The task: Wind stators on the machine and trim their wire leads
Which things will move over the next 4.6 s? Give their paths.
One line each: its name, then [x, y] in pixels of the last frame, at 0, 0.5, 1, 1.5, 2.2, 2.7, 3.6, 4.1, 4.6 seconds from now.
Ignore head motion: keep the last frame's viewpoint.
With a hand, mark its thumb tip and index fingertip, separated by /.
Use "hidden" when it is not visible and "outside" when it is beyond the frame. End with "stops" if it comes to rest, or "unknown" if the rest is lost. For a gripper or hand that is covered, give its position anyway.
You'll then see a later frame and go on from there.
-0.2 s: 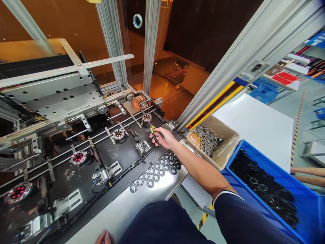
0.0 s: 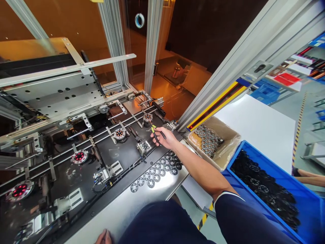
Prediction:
green-handled wire cutters: [154, 131] [155, 130] [128, 218] [114, 221] [112, 236] stops
red-wire wound stator: [20, 191] [20, 191] [20, 191] [20, 191] [21, 193] [30, 188] [24, 192] outside outside
red-wire wound stator: [79, 157] [79, 157] [79, 157] [79, 157] [79, 158] [82, 157] [61, 199] outside [85, 242]
right hand: [155, 125]/[151, 131] [155, 125]/[152, 132] [136, 233]/[127, 218] [121, 242]/[115, 222] [82, 165]/[74, 160] [83, 164]/[78, 161] [58, 216]/[60, 212] outside [129, 155]/[125, 151]

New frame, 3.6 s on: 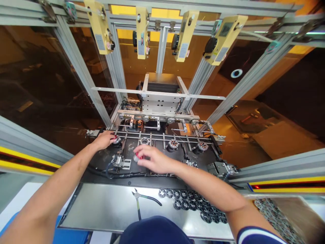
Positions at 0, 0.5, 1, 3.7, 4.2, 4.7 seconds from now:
red-wire wound stator: [116, 140] [104, 201] [111, 197] stops
red-wire wound stator: [138, 156] [118, 198] [119, 194] stops
copper-wire wound stator: [173, 144] [173, 144] [173, 144] [142, 179] [120, 202] [104, 219]
copper and red wound stator: [203, 146] [203, 146] [203, 146] [204, 145] [203, 145] [155, 191]
left hand: [118, 139]/[118, 134] [111, 205]/[110, 202] [120, 185]/[118, 180] [144, 185]/[142, 169] unknown
right hand: [137, 163]/[138, 162] [118, 205]/[119, 202] [183, 162]/[180, 157] [201, 148]/[201, 144] [200, 146]/[200, 142] [162, 197]/[157, 195]

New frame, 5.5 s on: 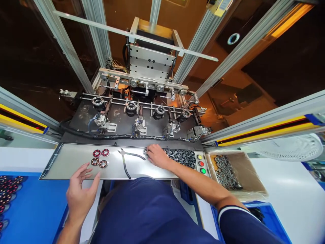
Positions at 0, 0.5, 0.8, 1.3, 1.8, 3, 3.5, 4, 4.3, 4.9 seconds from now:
bare dark stator core: [146, 152] [145, 153] [108, 175] [98, 178] [105, 175] [96, 101] stops
right hand: [149, 158]/[147, 153] [143, 157]/[142, 153] [105, 184]/[104, 169] [104, 181]/[96, 174] [114, 175]/[107, 176] [95, 103]/[95, 102] [95, 105]/[97, 103] [106, 106]/[96, 101] [105, 108]/[97, 103] [162, 159]/[161, 155]

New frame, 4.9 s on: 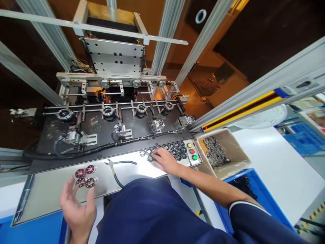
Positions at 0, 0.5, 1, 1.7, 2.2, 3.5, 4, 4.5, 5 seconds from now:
bare dark stator core: [151, 158] [148, 169] [101, 201] [90, 209] [92, 141] [107, 112] stops
left hand: [96, 187]/[67, 180] [113, 186]/[103, 172] [88, 204]/[103, 173] [92, 210]/[88, 194] [84, 195]/[75, 181] [90, 181]/[87, 175] [92, 179]/[91, 175] [111, 189]/[106, 182] [132, 182]/[127, 173]
right hand: [152, 161]/[150, 157] [148, 173]/[147, 169] [97, 222]/[92, 202] [96, 215]/[89, 209] [99, 145]/[99, 149] [105, 113]/[107, 113] [116, 117]/[107, 113] [150, 152]/[148, 145] [154, 172]/[153, 165]

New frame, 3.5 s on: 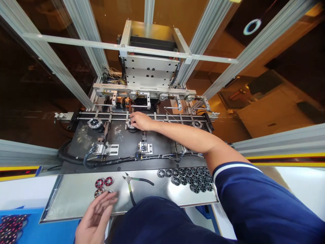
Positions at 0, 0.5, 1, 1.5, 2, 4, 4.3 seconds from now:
bare dark stator core: hidden hidden hidden [174, 189] [149, 233] [167, 124] [167, 123]
left hand: [110, 205]/[107, 194] [113, 202]/[111, 193] [128, 215]/[123, 201] [152, 216]/[146, 199] [142, 232]/[145, 195] [134, 198]/[125, 191] [136, 196]/[128, 187]
right hand: [129, 126]/[131, 125] [140, 131]/[131, 126] [176, 185]/[174, 174] [172, 199]/[172, 191] outside/[144, 235] [167, 124]/[167, 127] [168, 125]/[168, 127]

